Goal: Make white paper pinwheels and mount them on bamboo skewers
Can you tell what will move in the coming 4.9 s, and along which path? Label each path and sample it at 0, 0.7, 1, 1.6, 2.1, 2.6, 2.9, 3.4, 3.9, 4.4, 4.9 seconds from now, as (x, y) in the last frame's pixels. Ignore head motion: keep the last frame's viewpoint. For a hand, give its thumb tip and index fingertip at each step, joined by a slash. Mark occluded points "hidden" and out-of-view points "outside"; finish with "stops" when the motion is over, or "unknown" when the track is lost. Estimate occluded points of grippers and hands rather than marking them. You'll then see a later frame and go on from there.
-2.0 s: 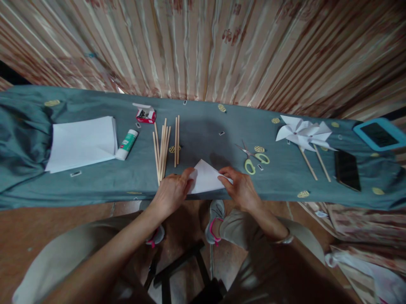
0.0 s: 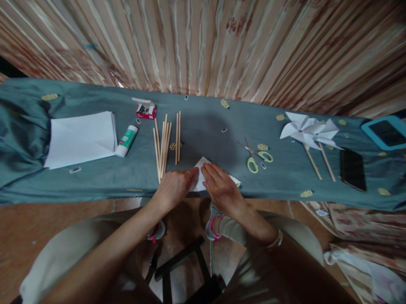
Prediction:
left hand: (192, 176)/(196, 171) (178, 185)/(185, 175) (204, 205)/(214, 185) (198, 197)/(207, 183) (196, 195)/(206, 183) (194, 192)/(206, 179) (188, 195)/(204, 180) (187, 196)/(208, 185) (179, 198)/(197, 184) (165, 208)/(181, 189) (177, 195)/(188, 177)
right hand: (205, 181)/(198, 168) (205, 182)/(198, 169) (208, 182)/(200, 169) (208, 182)/(201, 169) (207, 183)/(200, 168) (207, 178)/(202, 164) (206, 178)/(202, 164) (232, 178)/(228, 162) (236, 178)/(231, 163) (235, 177)/(231, 163) (213, 167)/(211, 155)

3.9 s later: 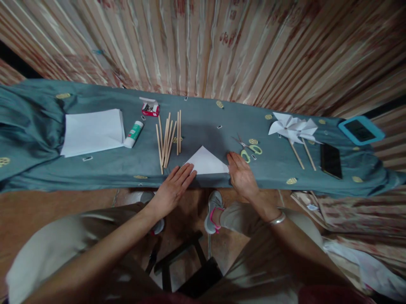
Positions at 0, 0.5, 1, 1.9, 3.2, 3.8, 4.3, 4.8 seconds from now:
white square paper sheet: (206, 163) (204, 163) (202, 161) (201, 157) (208, 152) (199, 145) (191, 133) (189, 143)
left hand: (179, 186)/(196, 173) (167, 193)/(181, 177) (178, 183)/(187, 166) (182, 167)/(190, 147) (189, 157)/(192, 151) (191, 151)/(188, 140) (183, 142)/(180, 130) (179, 148)/(176, 133)
right hand: (230, 168)/(226, 156) (229, 167)/(226, 155) (209, 158)/(208, 149) (210, 154)/(207, 141) (222, 133)/(219, 135) (226, 124)/(221, 127) (244, 151)/(245, 143) (206, 172)/(222, 130)

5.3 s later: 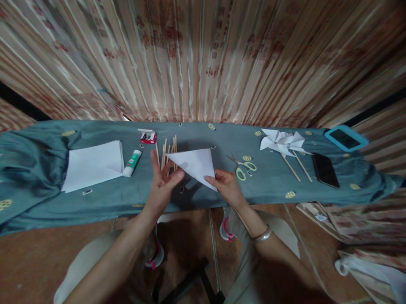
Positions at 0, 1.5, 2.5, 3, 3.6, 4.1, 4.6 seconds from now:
white square paper sheet: (197, 165) (199, 172) (199, 160) (203, 158) (204, 162) (200, 160) (194, 163)
left hand: (184, 172)/(159, 151) (197, 176)/(194, 181) (188, 169)/(190, 171) (188, 165)/(180, 155) (195, 175)/(193, 165) (190, 171)/(191, 171) (190, 172)/(190, 169)
right hand: (205, 178)/(204, 178) (211, 166)/(211, 164) (207, 168)/(208, 170) (210, 166)/(212, 167) (214, 162)/(213, 169) (213, 164)/(212, 168) (216, 167)/(214, 169)

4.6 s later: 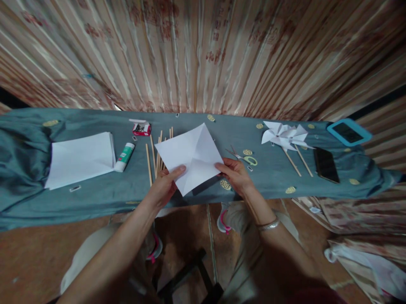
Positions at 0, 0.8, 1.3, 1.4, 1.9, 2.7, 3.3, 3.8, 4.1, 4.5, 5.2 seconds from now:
white square paper sheet: (192, 158) (178, 149) (160, 132) (159, 132) (167, 136) (175, 137) (175, 137) (173, 137) stops
green-handled scissors: (244, 160) (237, 168) (208, 188) (199, 192) (187, 187) stops
left hand: (187, 167)/(187, 164) (185, 162)/(180, 159) (168, 153)/(164, 149) (166, 152)/(164, 149) (174, 155)/(171, 153) (178, 158)/(175, 154) (178, 158)/(175, 156) stops
right hand: (215, 163)/(213, 164) (240, 171)/(239, 166) (200, 195)/(198, 186) (194, 199)/(192, 190) (179, 197)/(181, 194) (182, 192)/(183, 189) (183, 193)/(183, 188) (182, 195)/(183, 187) stops

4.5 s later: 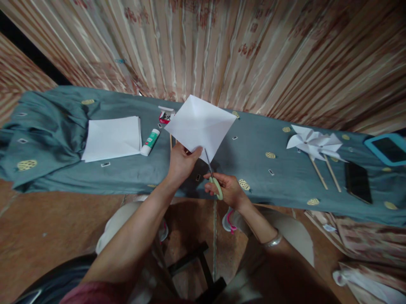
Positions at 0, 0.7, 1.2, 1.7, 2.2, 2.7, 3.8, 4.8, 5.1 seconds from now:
white square paper sheet: (200, 126) (199, 127) (205, 130) (206, 129) (208, 131) (210, 132) (211, 135) (202, 134) (223, 163)
green-handled scissors: (212, 176) (212, 176) (213, 175) (213, 174) (214, 173) (215, 172) (215, 172) (250, 161) (254, 156)
left hand: (202, 148)/(198, 144) (202, 147)/(197, 147) (205, 152)/(201, 150) (206, 152)/(202, 151) (207, 154)/(203, 154) (209, 156)/(205, 153) (210, 157)/(207, 156) (194, 154)/(194, 154) (205, 163)/(204, 165)
right hand: (202, 187)/(203, 179) (202, 187)/(204, 180) (202, 185)/(204, 177) (203, 183)/(205, 177) (203, 183)/(205, 177) (204, 181)/(205, 177) (204, 180)/(206, 179) (244, 161)/(235, 163) (241, 159)/(243, 159)

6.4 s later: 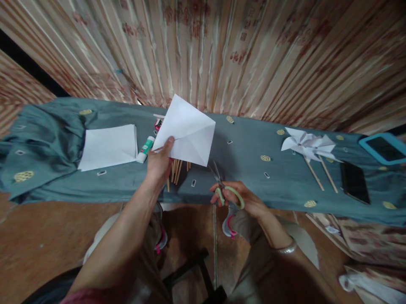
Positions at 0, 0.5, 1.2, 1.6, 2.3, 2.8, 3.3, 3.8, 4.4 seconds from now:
white square paper sheet: (187, 133) (195, 141) (201, 151) (205, 165) (199, 159) (200, 165) stops
green-handled scissors: (222, 187) (220, 185) (221, 190) (226, 202) (229, 205) (227, 206) (225, 210) stops
left hand: (176, 136)/(172, 136) (186, 144)/(183, 142) (196, 161)/(194, 156) (189, 168)/(179, 147) (206, 181)/(210, 182) (205, 190)/(209, 189) (204, 191)/(208, 190) stops
right hand: (221, 191)/(211, 192) (218, 190)/(209, 192) (222, 187)/(211, 198) (226, 200)/(215, 211) (230, 202)/(217, 212) (223, 211)/(217, 215) (219, 219)/(216, 216) stops

